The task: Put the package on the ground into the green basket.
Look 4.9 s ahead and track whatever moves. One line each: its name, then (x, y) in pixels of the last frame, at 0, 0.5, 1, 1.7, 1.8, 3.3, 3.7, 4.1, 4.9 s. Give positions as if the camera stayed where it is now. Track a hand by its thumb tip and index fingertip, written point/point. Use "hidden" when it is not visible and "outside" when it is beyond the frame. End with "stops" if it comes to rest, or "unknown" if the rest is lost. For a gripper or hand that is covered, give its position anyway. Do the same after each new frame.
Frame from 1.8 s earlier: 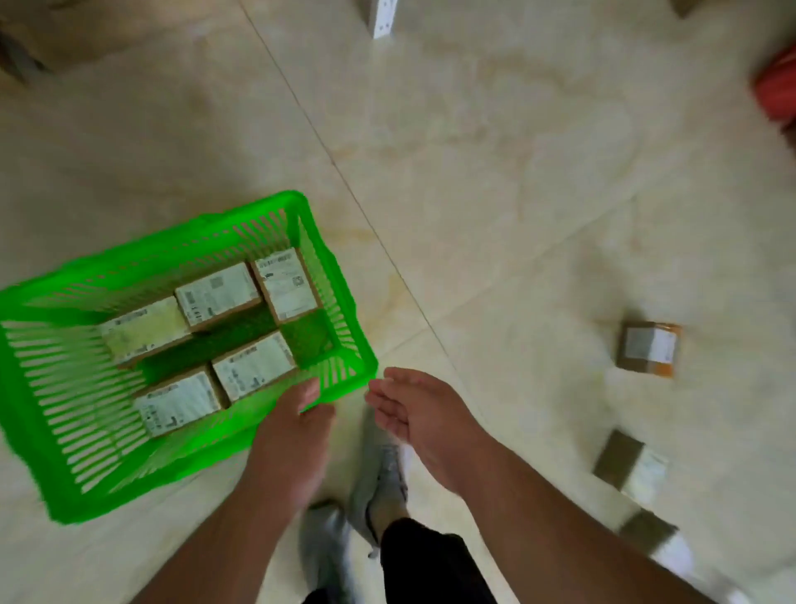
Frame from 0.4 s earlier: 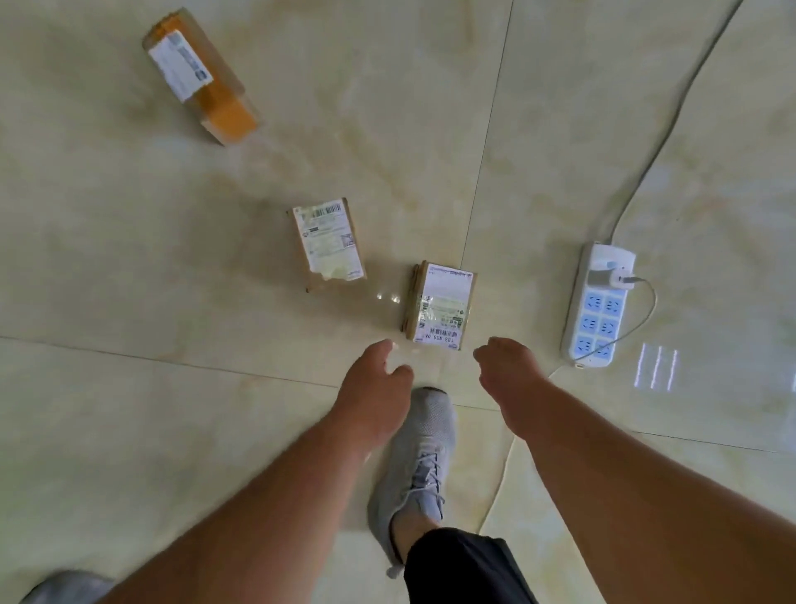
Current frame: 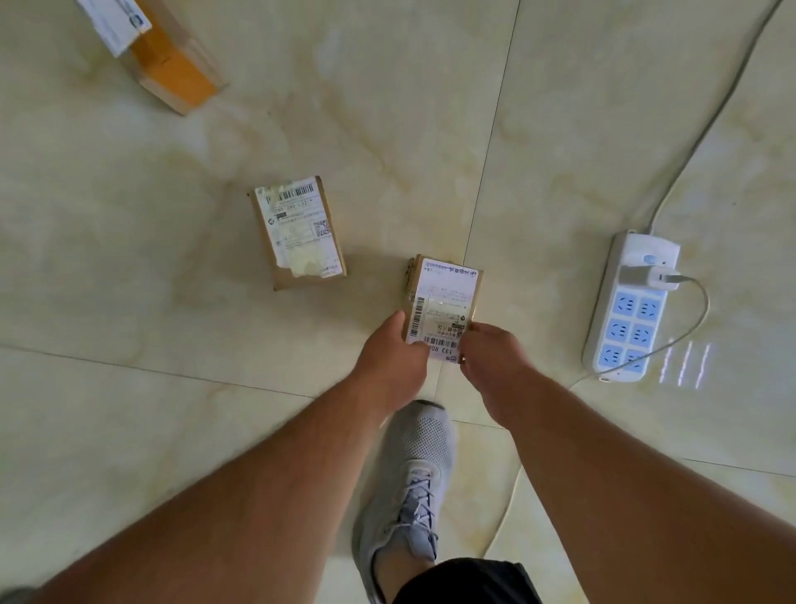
cardboard box with white label: (442, 308) (396, 337) outside outside outside outside stops
left hand: (419, 347)/(431, 322) (329, 397)/(360, 352) outside unknown
right hand: (469, 351)/(442, 339) (412, 399)/(378, 376) outside unknown

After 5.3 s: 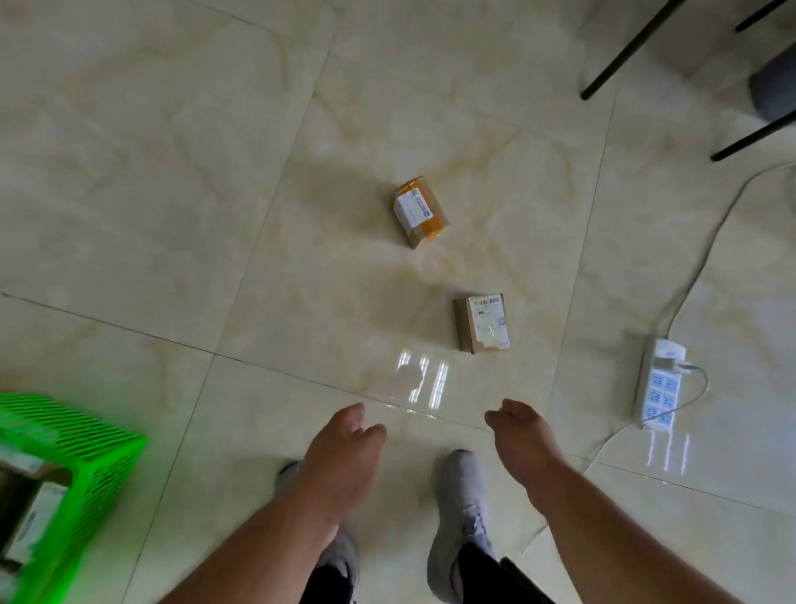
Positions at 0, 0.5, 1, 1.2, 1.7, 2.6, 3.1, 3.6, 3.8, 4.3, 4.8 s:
cardboard box with torn yellowish label: (484, 323) (484, 323) (482, 323) (489, 325) (433, 339) outside outside outside stops
left hand: (384, 427)/(375, 421) (466, 367)/(453, 361) (492, 336)/(486, 328) (499, 341)/(496, 329) (435, 363)/(437, 347) outside outside outside outside (163, 415)/(166, 400) (361, 249)/(350, 248)
right hand: (492, 420)/(501, 423) (521, 354)/(523, 359) (515, 331)/(505, 325) (519, 338)/(502, 334) (463, 355)/(442, 347) outside outside outside outside (253, 353)/(263, 344) (423, 220)/(423, 230)

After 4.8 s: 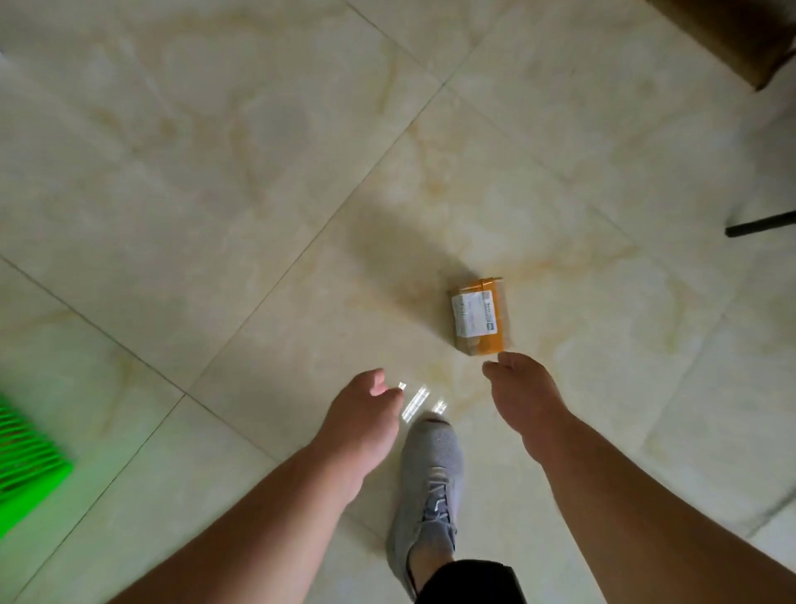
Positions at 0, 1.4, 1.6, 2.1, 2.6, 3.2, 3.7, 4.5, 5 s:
box with orange tape: (479, 316) (225, 334) (36, 371) outside outside outside stops
left hand: (395, 388)/(384, 365) (167, 398)/(169, 350) outside outside outside outside outside outside outside
right hand: (489, 367)/(483, 373) (216, 347)/(200, 351) outside outside outside outside outside outside outside

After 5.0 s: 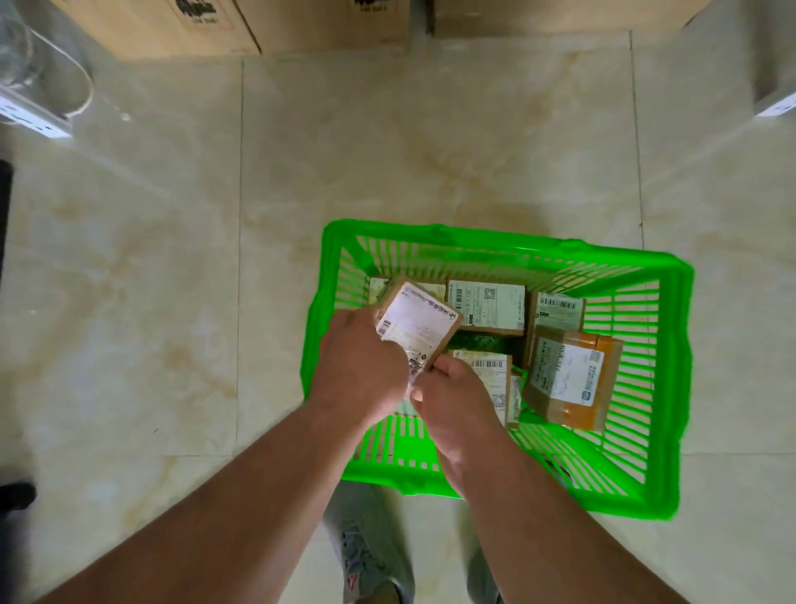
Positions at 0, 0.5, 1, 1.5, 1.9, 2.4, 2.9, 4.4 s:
cardboard box with white label: (414, 326) (419, 315) (430, 297) (416, 285) stops
cardboard box with torn yellowish label: (483, 385) (483, 385) (483, 385) (483, 385) (476, 390) (536, 329) (522, 302) (503, 303)
left hand: (383, 353)/(393, 321) (393, 296)/(406, 279) (406, 280)/(420, 267) (406, 402)/(406, 369) (477, 406)/(471, 380) (542, 364)/(554, 338) (553, 350)/(551, 332) (585, 394)/(581, 383)
right hand: (411, 388)/(398, 367) (377, 361)/(377, 345) (380, 339)/(383, 316) (494, 407)/(482, 395) (500, 405)/(488, 388) (573, 325)/(575, 317) (547, 290)/(547, 271) (599, 401)/(586, 379)

